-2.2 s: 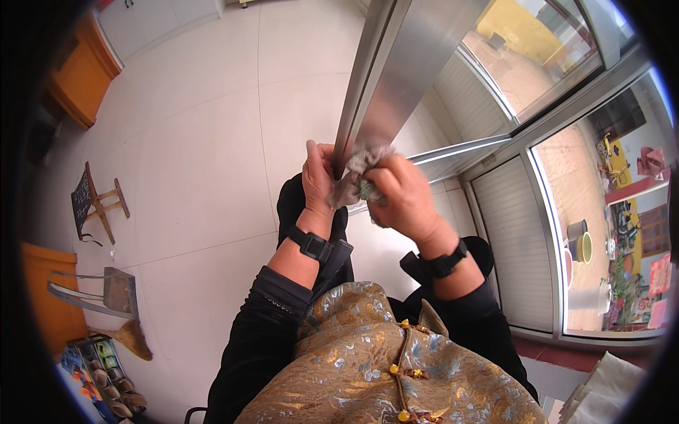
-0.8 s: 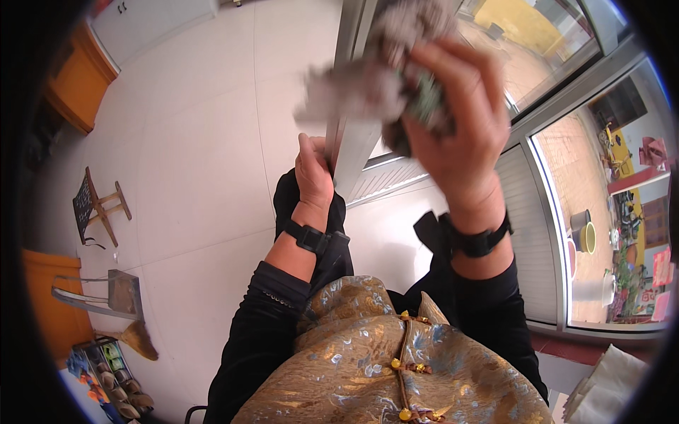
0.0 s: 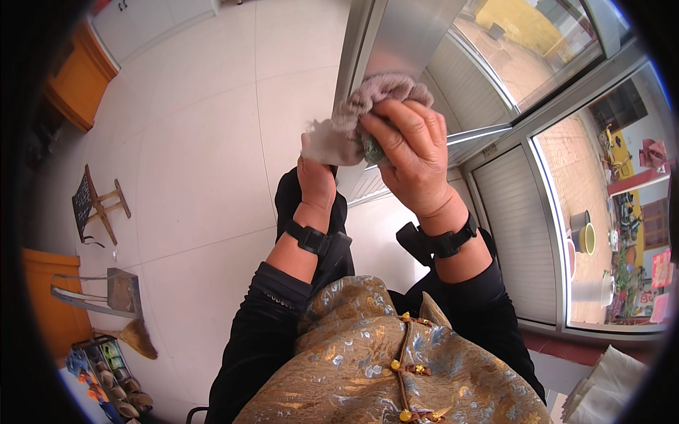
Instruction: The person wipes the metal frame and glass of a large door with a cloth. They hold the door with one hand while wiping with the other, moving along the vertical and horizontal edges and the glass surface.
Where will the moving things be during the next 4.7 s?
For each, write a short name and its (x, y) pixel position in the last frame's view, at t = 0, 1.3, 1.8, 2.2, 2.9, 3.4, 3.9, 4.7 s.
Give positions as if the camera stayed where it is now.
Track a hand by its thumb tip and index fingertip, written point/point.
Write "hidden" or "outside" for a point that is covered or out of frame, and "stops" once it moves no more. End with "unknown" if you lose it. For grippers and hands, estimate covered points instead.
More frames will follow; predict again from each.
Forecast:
gray cleaning cloth: (363, 119) (384, 125) outside (372, 135) (463, 18) (363, 114) (357, 191) (362, 157)
left hand: (299, 134)/(330, 134) (303, 134)/(335, 145) (303, 135)/(335, 146) (306, 134)/(337, 146) (302, 134)/(334, 143) (298, 137)/(329, 138) (299, 135)/(327, 144) (323, 146)/(330, 139)
right hand: (385, 149)/(371, 126) (410, 139)/(398, 113) outside (381, 142)/(385, 127) (478, 11)/outside (366, 138)/(358, 123) (374, 201)/(365, 190) (370, 165)/(383, 139)

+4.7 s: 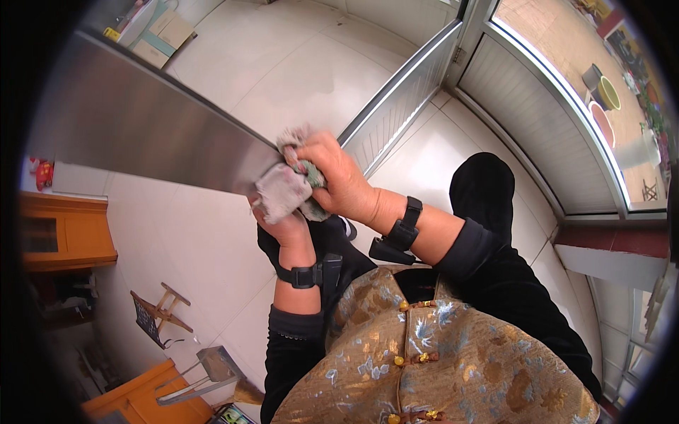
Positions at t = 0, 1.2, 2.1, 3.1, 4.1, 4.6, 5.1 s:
gray cleaning cloth: (290, 183) (370, 121) (328, 164) hidden (311, 190) (264, 143) hidden
left hand: (265, 184)/(269, 170) (246, 183)/(255, 169) (246, 185)/(256, 170) (248, 185)/(267, 166) (251, 186)/(269, 170) (252, 180)/(273, 166) (258, 176)/(278, 163)
right hand: (308, 180)/(292, 155) (379, 127)/(369, 118) (334, 180)/(327, 173) unknown

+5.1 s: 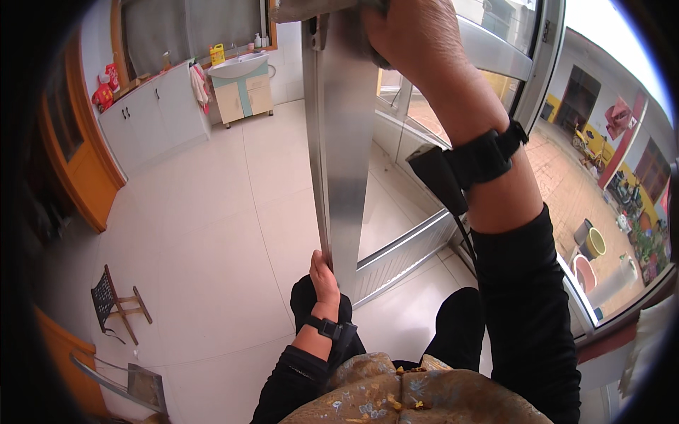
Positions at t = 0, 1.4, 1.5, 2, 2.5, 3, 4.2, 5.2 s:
gray cleaning cloth: (350, 13) (446, 37) (457, 31) (446, 33) (385, 20) (420, 26) (415, 35) (443, 39)
right hand: outside (461, 51)/(461, 21) (464, 45)/(463, 16) (465, 50)/(455, 26) (416, 43)/(400, 11) (439, 43)/(431, 11) (437, 61)/(421, 26) (458, 46)/(454, 17)

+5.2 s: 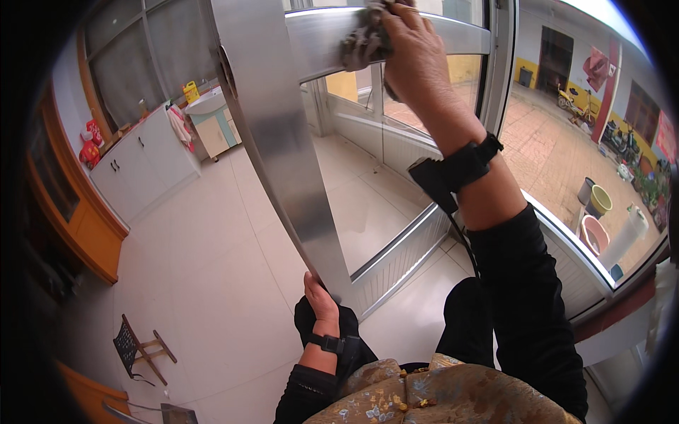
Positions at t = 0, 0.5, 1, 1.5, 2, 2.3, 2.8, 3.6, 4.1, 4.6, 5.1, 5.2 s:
gray cleaning cloth: (371, 38) (378, 48) (331, 48) (336, 92) (326, 78) (326, 81) (325, 82) (347, 146) (413, 259) (424, 119) (414, 23) (438, 28)
left hand: (307, 273)/(322, 273) (309, 273)/(323, 276) (308, 273)/(322, 275) (308, 272)/(323, 271) (308, 272)/(323, 272) (308, 273)/(324, 272) (308, 273)/(323, 275) (306, 271)/(319, 271) (426, 306)/(425, 276) (397, 168)/(437, 139) (396, 60)/(438, 35) (419, 58)/(458, 39)
right hand: (389, 41)/(377, 11) (393, 42)/(380, 12) (363, 43)/(337, 14) (365, 102)/(329, 72) (355, 80)/(317, 40) (348, 86)/(317, 47) (340, 87)/(317, 49) (361, 147)/(346, 111) (407, 256)/(412, 237) (453, 243)/(450, 236) (459, 261)/(458, 257) (456, 264)/(455, 259)

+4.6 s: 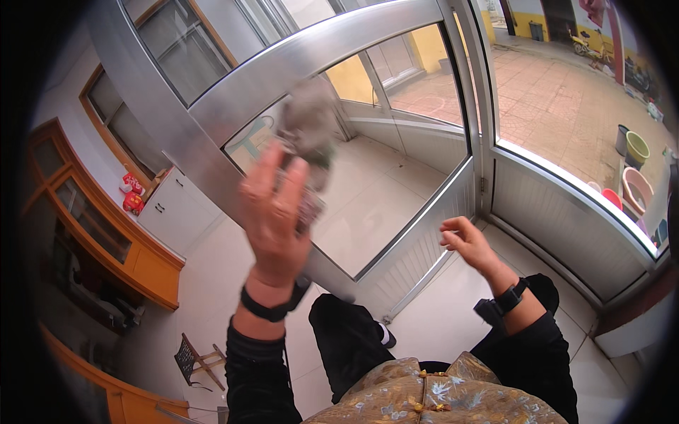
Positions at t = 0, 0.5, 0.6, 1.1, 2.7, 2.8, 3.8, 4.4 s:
gray cleaning cloth: (304, 143) (304, 43) (342, 29) outside (440, 194) (437, 199) (409, 235) (467, 164)
left hand: (305, 190)/(302, 163) (313, 80)/(329, 41) (343, 63)/(363, 30) (419, 11)/outside (445, 211)/(446, 204) (441, 218)/(442, 210) (415, 251)/(417, 241) (465, 178)/(472, 171)
right hand: (445, 235)/(444, 227) (466, 250)/(466, 246) (460, 255)/(460, 249) (463, 268)/(463, 260) (470, 257)/(472, 251) (471, 256)/(473, 250) (465, 265)/(469, 260) (469, 263)/(473, 258)

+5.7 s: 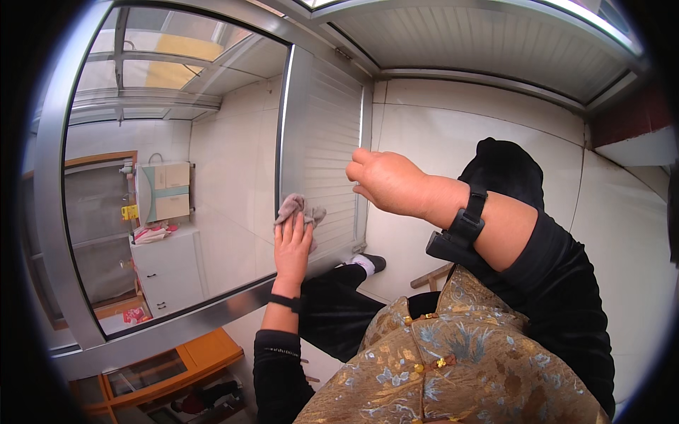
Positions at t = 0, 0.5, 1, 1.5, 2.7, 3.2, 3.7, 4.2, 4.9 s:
gray cleaning cloth: (298, 215) (305, 133) (307, 150) (307, 140) (307, 131) (304, 207) (293, 159) (303, 118) (305, 199)
left hand: (308, 239)/(309, 224) (313, 152)/(311, 132) (313, 168)/(310, 147) (317, 156)/(310, 136) (319, 147)/(310, 130) (311, 222)/(305, 204) (301, 178)/(299, 160) (314, 134)/(308, 123) (311, 211)/(307, 195)

